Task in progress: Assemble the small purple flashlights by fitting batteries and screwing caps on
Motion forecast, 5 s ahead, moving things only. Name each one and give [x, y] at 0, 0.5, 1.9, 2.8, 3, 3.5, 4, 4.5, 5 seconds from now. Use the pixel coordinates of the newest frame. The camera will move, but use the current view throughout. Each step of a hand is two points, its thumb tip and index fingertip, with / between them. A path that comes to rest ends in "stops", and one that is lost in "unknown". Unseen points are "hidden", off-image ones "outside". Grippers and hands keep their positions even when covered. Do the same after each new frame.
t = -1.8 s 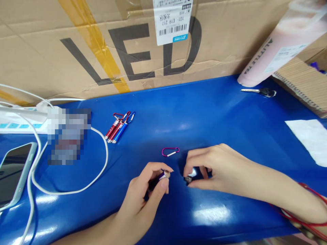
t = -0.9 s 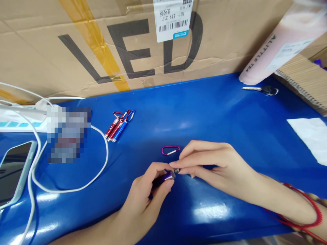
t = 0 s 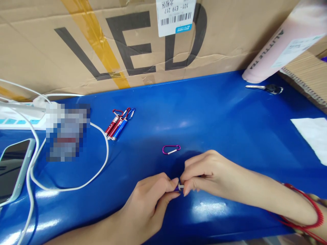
purple flashlight body: [175, 189] hidden [166, 177] [172, 187] [173, 189] [172, 183] [168, 181] [165, 173] [158, 164]
silver flashlight end cap: [181, 186] hidden [175, 177] [179, 184] [180, 186] [177, 181] [178, 177] [173, 172] [167, 162]
left hand: [173, 189]/[174, 201] [170, 188]/[184, 184] [170, 179]/[180, 175] [173, 186]/[173, 193] [173, 187]/[173, 195] [171, 182]/[172, 197] [173, 183]/[179, 177] [168, 175]/[175, 172] [156, 168]/[165, 162]
right hand: [181, 184]/[183, 196] [178, 186]/[186, 203] [186, 172]/[180, 179] [177, 178]/[182, 187] [178, 180]/[183, 188] [176, 178]/[180, 181] [175, 178]/[182, 177] [173, 174]/[178, 180] [166, 163]/[173, 167]

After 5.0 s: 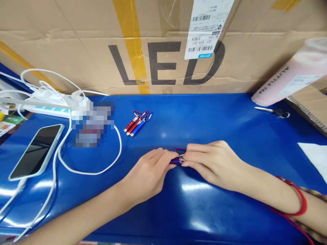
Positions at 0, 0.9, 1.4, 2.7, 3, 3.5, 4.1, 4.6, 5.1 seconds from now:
purple flashlight body: [175, 161] [172, 159] [167, 156] [172, 163] [173, 163] [173, 162] [173, 161] [169, 156] [161, 146]
silver flashlight end cap: [182, 160] [174, 159] [170, 159] [176, 165] [175, 164] [174, 164] [174, 161] [172, 155] [157, 140]
left hand: [173, 163]/[180, 160] [172, 160]/[182, 152] [168, 156]/[175, 155] [172, 165]/[180, 164] [172, 165]/[181, 164] [172, 162]/[180, 162] [173, 161]/[180, 159] [171, 157]/[176, 152] [163, 140]/[165, 154]
right hand: [183, 159]/[186, 166] [174, 154]/[182, 172] [187, 151]/[178, 153] [180, 162]/[181, 161] [181, 159]/[181, 164] [180, 161]/[181, 162] [181, 160]/[182, 159] [183, 156]/[181, 151] [185, 153]/[185, 156]

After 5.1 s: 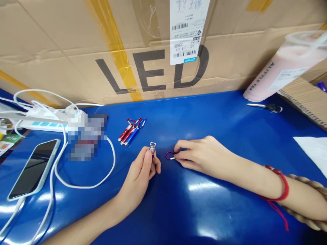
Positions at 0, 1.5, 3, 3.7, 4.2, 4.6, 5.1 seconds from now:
purple flashlight body: [152, 154] [157, 175] [153, 165] [152, 165] [154, 167] [151, 162] [154, 161]
silver flashlight end cap: [153, 146] [162, 166] [181, 112] stops
purple carabiner clip: [172, 156] [160, 165] stops
silver button battery: hidden hidden hidden [186, 97] [190, 127] [150, 157] [154, 157]
left hand: [153, 148]/[157, 161] [168, 172]/[161, 182] [163, 162]/[155, 168] [161, 161]/[153, 169] [161, 163]/[159, 173] [154, 160]/[159, 172] [156, 161]/[162, 169]
right hand: [179, 158]/[179, 161] [168, 164]/[157, 153] [190, 102]/[188, 99] [187, 97]/[190, 98] [189, 128]/[194, 129] [158, 154]/[151, 158] [158, 166]/[157, 167]

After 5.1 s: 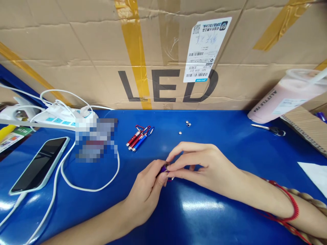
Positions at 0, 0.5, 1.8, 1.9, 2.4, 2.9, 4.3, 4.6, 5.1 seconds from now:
purple flashlight body: [163, 170] [167, 174] [166, 176] [167, 176] [168, 175] [164, 174] [165, 173] stops
silver button battery: [187, 122] [187, 122] [186, 131] [185, 133] [183, 141] [169, 171] hidden hidden hidden
silver button battery: [180, 133] [180, 133] [180, 133] [180, 133] [180, 133] [180, 133] [181, 135] [185, 138] [184, 142]
left hand: [166, 170]/[170, 179] [170, 174]/[173, 182] [172, 176]/[173, 185] [172, 176]/[172, 186] [171, 176]/[174, 185] [168, 174]/[169, 186] [169, 172]/[171, 182] stops
right hand: [171, 175]/[168, 176] [192, 125]/[189, 121] [188, 132]/[186, 131] [187, 134]/[184, 132] [184, 141]/[184, 139] [171, 172]/[170, 175] [183, 135]/[182, 135] [184, 138]/[189, 136] [184, 142]/[190, 140]

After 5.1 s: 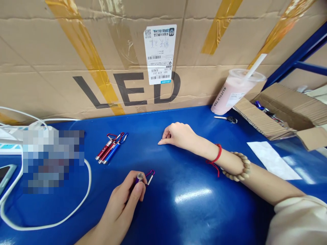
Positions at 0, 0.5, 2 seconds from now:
silver button battery: [159, 143] [156, 142] [133, 181]
right hand: [159, 143]/[164, 141] [154, 144]/[158, 143] [137, 185]/[135, 183]

